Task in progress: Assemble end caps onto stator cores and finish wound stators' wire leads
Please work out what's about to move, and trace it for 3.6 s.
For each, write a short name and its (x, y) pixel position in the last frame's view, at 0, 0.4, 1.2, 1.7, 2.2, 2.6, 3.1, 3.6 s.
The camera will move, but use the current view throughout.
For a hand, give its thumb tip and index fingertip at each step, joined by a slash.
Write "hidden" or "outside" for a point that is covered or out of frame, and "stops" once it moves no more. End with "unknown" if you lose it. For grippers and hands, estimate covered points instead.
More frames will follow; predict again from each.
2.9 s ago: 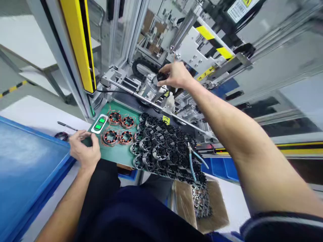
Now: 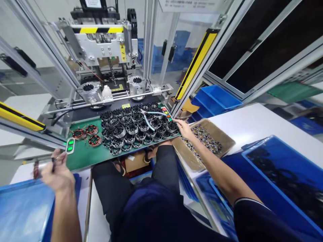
copper-wound stator: (43, 168) (110, 184) (129, 171) (127, 179) (121, 173) (130, 174) (130, 174) (137, 186)
left hand: (51, 160)/(58, 146) (116, 182)/(113, 176) (134, 181)/(133, 163) (141, 180)/(129, 170) (136, 174)/(125, 166) (140, 186)/(133, 167) (131, 175)/(133, 174) (148, 190)/(142, 173)
right hand: (172, 122)/(172, 119) (171, 125)/(172, 122) (143, 176)/(135, 165) (147, 175)/(147, 181) (144, 179)/(142, 180) (138, 176)/(145, 180) (139, 191)/(141, 185) (146, 181)/(150, 184)

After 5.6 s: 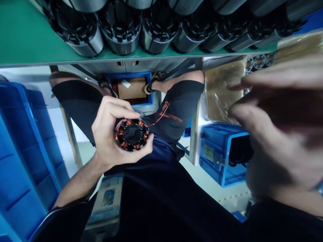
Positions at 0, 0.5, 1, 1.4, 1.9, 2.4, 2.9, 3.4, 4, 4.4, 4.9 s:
copper-wound stator: (132, 134) (139, 152) (153, 131) (158, 144) (158, 133) (155, 133) (124, 150) (74, 145) outside outside outside
copper-wound stator: outside outside outside outside outside outside outside (14, 77) (60, 181) (135, 135) (112, 118)
left hand: (160, 140)/(139, 118) (167, 153)/(152, 134) (126, 151)/(137, 142) (175, 140)/(170, 147) (164, 136)/(168, 134) (159, 136)/(169, 139) (133, 158)/(129, 139) (55, 146)/(77, 135) (9, 95)/outside (40, 44)/outside (135, 127)/(113, 91)
right hand: (214, 110)/(214, 83) (162, 142)/(165, 145) (166, 135)/(172, 140) (178, 134)/(196, 148) (166, 150)/(182, 154) (171, 135)/(178, 150) (177, 137)/(202, 140) outside (47, 209)/(64, 187) (131, 145)/(139, 148) (117, 147)/(113, 110)

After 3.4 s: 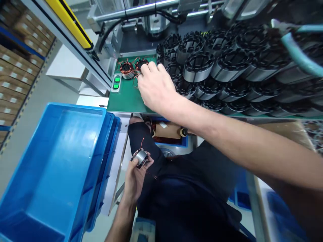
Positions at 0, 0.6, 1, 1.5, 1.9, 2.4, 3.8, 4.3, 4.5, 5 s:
copper-wound stator: (141, 159) (132, 123) (145, 96) stops
copper-wound stator: (147, 117) (141, 176) (185, 167) (188, 143) (194, 141) (192, 142) (163, 132) (187, 151) (186, 148) (193, 146)
left hand: (137, 154)/(143, 152) (141, 124)/(128, 112) (160, 108)/(146, 89) (198, 155)/(191, 131) (209, 160)/(203, 131) (199, 152)/(201, 136) (180, 132)/(172, 128) unknown
right hand: (143, 87)/(141, 88) (143, 189)/(148, 181) (181, 175)/(189, 181) (198, 160)/(196, 140) (215, 151)/(206, 132) (212, 154)/(207, 137) (224, 168)/(217, 176) (204, 161)/(207, 161) (202, 174)/(205, 170) (213, 189)/(221, 177)

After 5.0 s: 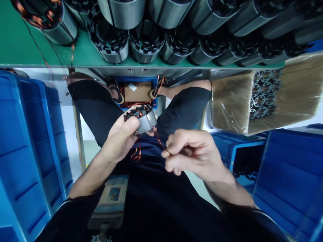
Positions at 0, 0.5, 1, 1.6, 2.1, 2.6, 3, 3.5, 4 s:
copper-wound stator: (141, 120) (146, 138) (150, 152) (143, 135) (151, 153) (150, 138) (152, 152) (167, 133) (173, 150)
left hand: (138, 113)/(146, 109) (163, 150)/(159, 119) (165, 163)/(160, 137) (173, 148)/(152, 122) (170, 158)/(164, 134) (153, 137)/(156, 129) (177, 161)/(168, 138) (136, 124)/(156, 162) (184, 156)/(181, 163)
right hand: (160, 174)/(170, 161) (169, 126)/(165, 128) (174, 127)/(178, 126) (170, 129)/(164, 132) (168, 159)/(165, 150) (175, 124)/(163, 104) (165, 139)/(170, 145) (174, 143)/(189, 148) (190, 150)/(216, 158)

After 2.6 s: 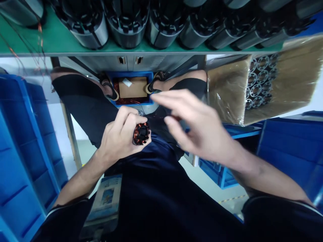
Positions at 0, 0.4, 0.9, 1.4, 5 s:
copper-wound stator: (141, 133) (141, 147) (157, 127) (162, 143) outside
left hand: (145, 132)/(146, 122) (168, 155)/(156, 131) (123, 118)/(148, 158) (175, 149)/(173, 157) unknown
right hand: (165, 116)/(151, 95) (153, 132)/(158, 139) (164, 136)/(180, 141) (180, 142)/(207, 149) unknown

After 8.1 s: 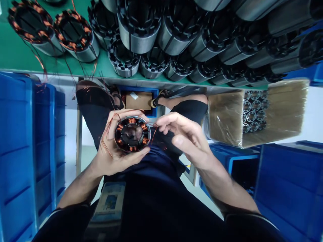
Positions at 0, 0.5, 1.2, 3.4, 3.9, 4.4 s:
copper-wound stator: (133, 134) (132, 130) (113, 124) (141, 145) (140, 140) (146, 139)
left hand: (151, 149)/(142, 115) (141, 155)/(142, 114) (127, 134)/(130, 113) (162, 156)/(150, 132) (166, 163)/(149, 128) (157, 140)/(153, 130)
right hand: (162, 137)/(155, 129) (173, 124)/(171, 126) (151, 164)/(155, 167) (160, 151)/(159, 150) (162, 149)/(163, 150) unknown

